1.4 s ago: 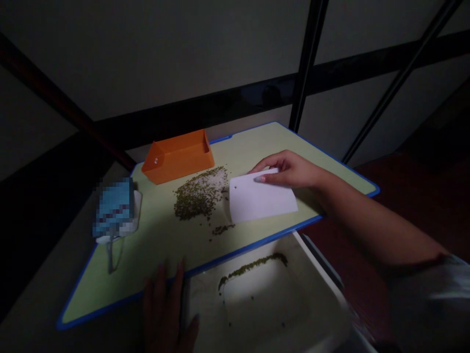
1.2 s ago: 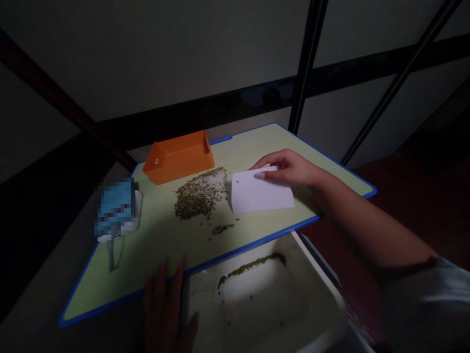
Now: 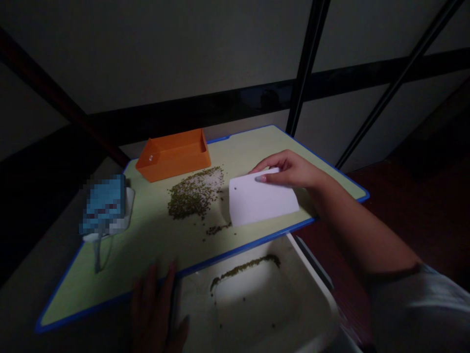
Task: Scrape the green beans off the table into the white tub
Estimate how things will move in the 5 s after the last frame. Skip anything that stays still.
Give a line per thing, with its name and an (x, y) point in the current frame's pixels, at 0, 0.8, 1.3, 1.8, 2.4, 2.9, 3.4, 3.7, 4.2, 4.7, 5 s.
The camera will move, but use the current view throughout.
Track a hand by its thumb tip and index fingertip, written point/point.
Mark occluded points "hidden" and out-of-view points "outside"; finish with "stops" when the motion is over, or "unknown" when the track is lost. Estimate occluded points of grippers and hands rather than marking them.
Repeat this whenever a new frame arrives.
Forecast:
white plastic scraper: (262, 198) (259, 199) (257, 198) (257, 199) (259, 211) (252, 199) (256, 198) (256, 199) (257, 206) (253, 217) (254, 218)
right hand: (256, 183)/(248, 180) (254, 185)/(247, 183) (253, 184)/(246, 181) (253, 185)/(246, 182) (254, 199)/(254, 196) (254, 188)/(251, 188) (251, 184)/(245, 184) (251, 186)/(245, 187) (251, 193)/(245, 192) (248, 204)/(240, 202) (249, 201)/(242, 199)

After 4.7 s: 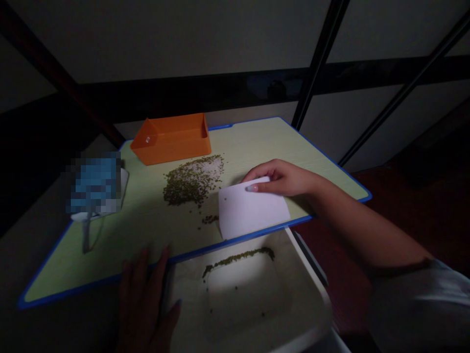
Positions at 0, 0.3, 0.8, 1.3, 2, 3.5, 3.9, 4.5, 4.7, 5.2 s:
white plastic scraper: (252, 209) (253, 209) (254, 190) (254, 190) (253, 198) (248, 195) (248, 198) (252, 193) (251, 196) (252, 185)
right hand: (248, 194)/(239, 192) (249, 191)/(241, 190) (251, 176)/(245, 176) (251, 176)/(245, 176) (250, 181)/(244, 181) (245, 180)/(240, 180) (247, 183)/(242, 182) (250, 179)/(244, 179) (248, 182)/(244, 181) (250, 172)/(250, 172)

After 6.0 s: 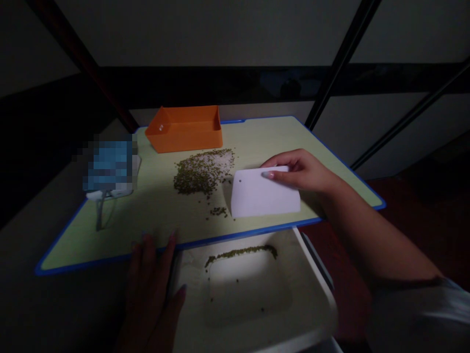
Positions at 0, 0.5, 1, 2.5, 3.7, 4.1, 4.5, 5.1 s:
white plastic scraper: (265, 192) (259, 202) (261, 191) (260, 187) (258, 205) (255, 192) stops
right hand: (263, 178)/(258, 177) (258, 187)/(251, 186) (260, 176)/(256, 176) (260, 173)/(258, 172) (255, 189)/(249, 189) (255, 178)/(253, 178) stops

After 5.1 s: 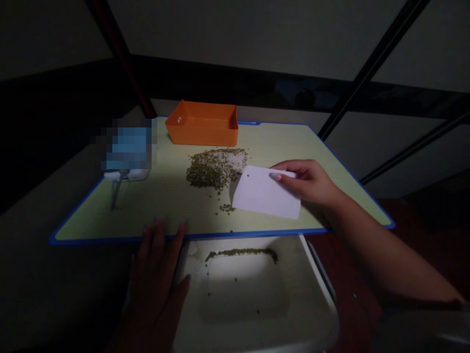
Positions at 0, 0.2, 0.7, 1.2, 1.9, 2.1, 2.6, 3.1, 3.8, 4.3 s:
white plastic scraper: (267, 193) (266, 194) (264, 197) (262, 203) (265, 205) (262, 196) (256, 204) (259, 207) (267, 189) (266, 190)
right hand: (269, 178)/(265, 177) (268, 180)/(263, 179) (265, 183)/(257, 181) (263, 189)/(252, 183) (266, 189)/(260, 188) (266, 181)/(258, 180) (257, 190)/(249, 181) (260, 191)/(251, 183) (270, 175)/(264, 168) (267, 176)/(262, 169)

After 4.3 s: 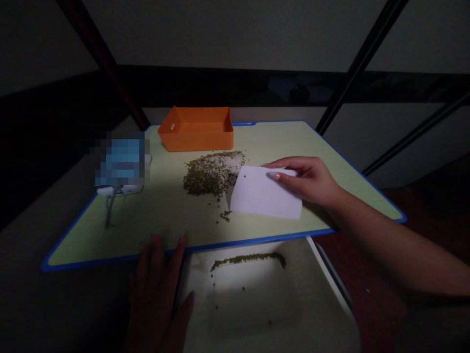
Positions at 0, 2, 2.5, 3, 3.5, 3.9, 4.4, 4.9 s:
white plastic scraper: (267, 193) (269, 197) (262, 194) (255, 193) stops
right hand: (267, 178)/(261, 171) (265, 182)/(258, 177) (267, 178)/(259, 172) (257, 177)/(250, 170) (259, 179)/(253, 173) stops

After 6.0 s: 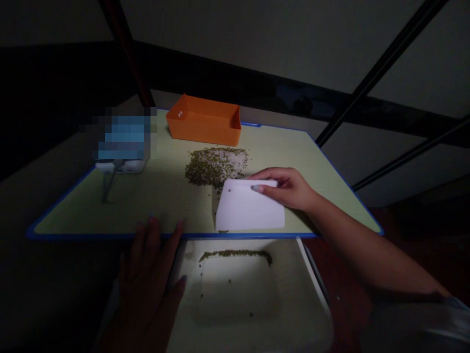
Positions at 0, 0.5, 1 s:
white plastic scraper: (250, 205) (251, 207) (261, 185)
right hand: (252, 191)/(245, 183) (254, 192)/(246, 186) (268, 171)/(264, 165)

